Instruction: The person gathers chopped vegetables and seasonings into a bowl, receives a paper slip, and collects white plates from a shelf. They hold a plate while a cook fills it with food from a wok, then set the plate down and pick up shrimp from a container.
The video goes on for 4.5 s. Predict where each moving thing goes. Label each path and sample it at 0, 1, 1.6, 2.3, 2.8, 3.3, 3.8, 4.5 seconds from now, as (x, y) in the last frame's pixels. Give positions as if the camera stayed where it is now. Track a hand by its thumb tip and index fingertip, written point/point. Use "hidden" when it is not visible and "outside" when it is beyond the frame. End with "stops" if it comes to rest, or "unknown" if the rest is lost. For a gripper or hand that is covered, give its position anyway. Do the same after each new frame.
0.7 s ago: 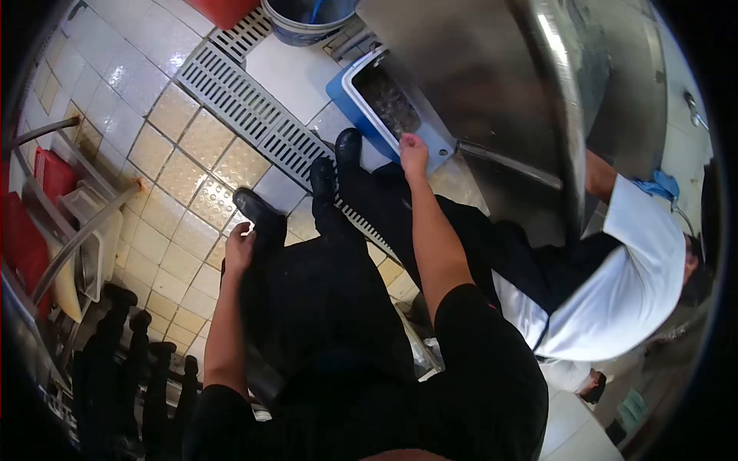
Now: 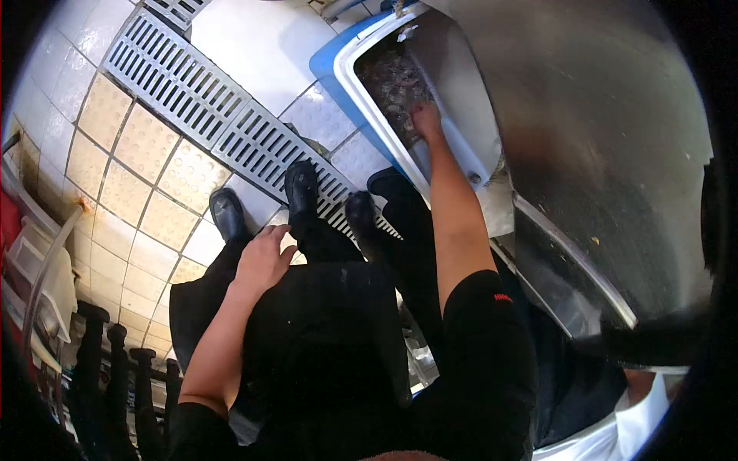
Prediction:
raw grey shrimp: hidden (398, 87) (316, 132) (257, 124) (262, 126) (254, 127) (241, 126) (225, 207)
left hand: (292, 247)/(286, 228) (289, 215)/(284, 195) (328, 160)/(311, 127) (253, 142)/(248, 122) (262, 137)/(256, 119) (252, 141)/(248, 123) (243, 136)/(239, 119) (257, 243)/(256, 202)
right hand: (413, 111)/(412, 110) (406, 83)/(412, 79) (324, 169)/(330, 141) (373, 77)/(372, 80) (386, 73)/(383, 73) (352, 59)/(359, 48) (347, 66)/(348, 61) (327, 188)/(322, 160)

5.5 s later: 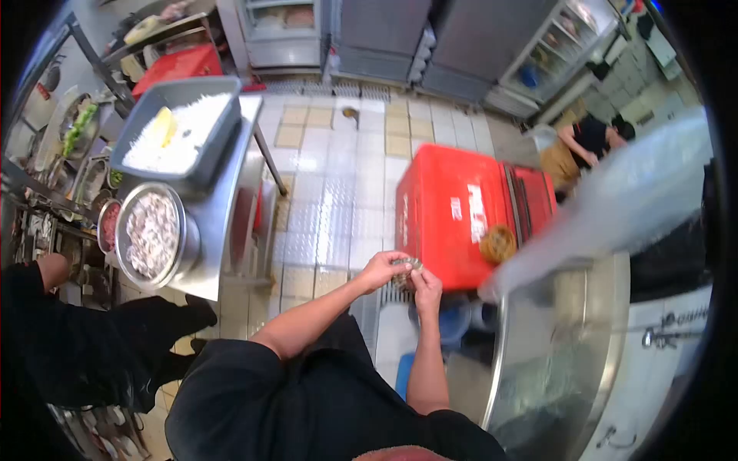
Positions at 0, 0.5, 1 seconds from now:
raw grey shrimp: (400, 277) (322, 111) (291, 45)
raw grey shrimp: (409, 264) (333, 97) (303, 40)
left hand: (412, 264)/(414, 261) (333, 95)/(334, 100) (296, 32)/(299, 36)
right hand: (413, 273)/(410, 269) (355, 92)/(353, 92) (302, 40)/(297, 42)

